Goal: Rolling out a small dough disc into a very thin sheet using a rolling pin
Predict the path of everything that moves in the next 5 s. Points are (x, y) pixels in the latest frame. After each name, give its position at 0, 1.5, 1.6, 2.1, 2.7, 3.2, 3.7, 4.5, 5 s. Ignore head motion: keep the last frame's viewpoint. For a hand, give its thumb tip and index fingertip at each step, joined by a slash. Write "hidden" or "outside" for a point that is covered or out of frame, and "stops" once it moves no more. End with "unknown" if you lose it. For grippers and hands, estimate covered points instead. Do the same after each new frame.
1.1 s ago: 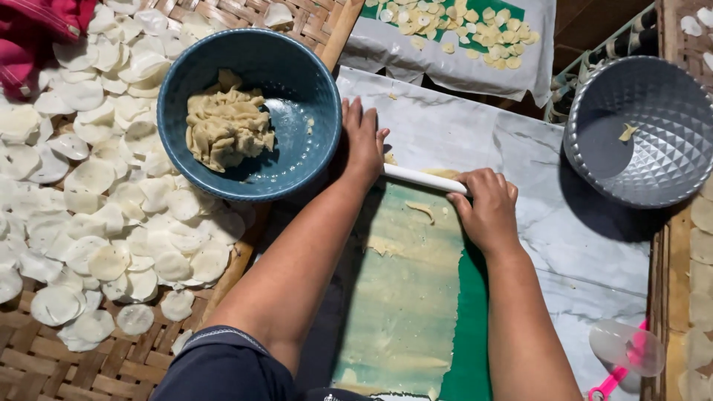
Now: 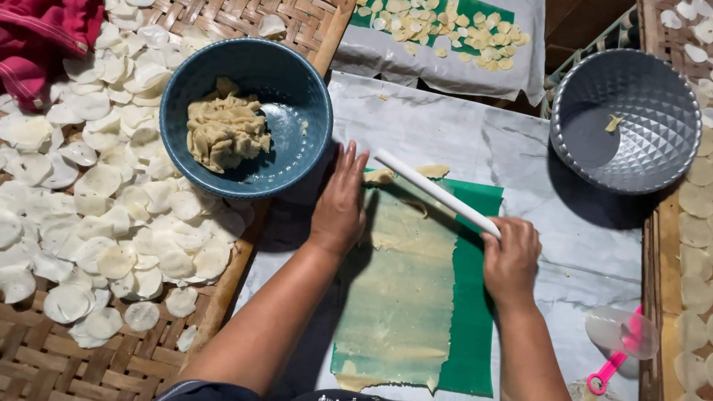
white rolling pin: (438, 194) (406, 183) (403, 178) (408, 195) (411, 202) (400, 197) (406, 175) (408, 171) (414, 205)
left hand: (363, 188)/(374, 154) (355, 151)/(341, 129) (355, 145)/(339, 124) (361, 171)/(342, 146) (356, 211)/(368, 194) (354, 206)/(364, 189) (373, 145)/(362, 123) (371, 120)/(355, 100) (372, 160)/(362, 133)
right hand: (483, 234)/(493, 225) (410, 181)/(416, 152) (407, 172)/(418, 143) (401, 206)/(402, 183) (382, 174)/(383, 169) (407, 204)/(415, 191) (418, 163)/(437, 139) (416, 174)/(427, 165) (408, 216)/(415, 190)

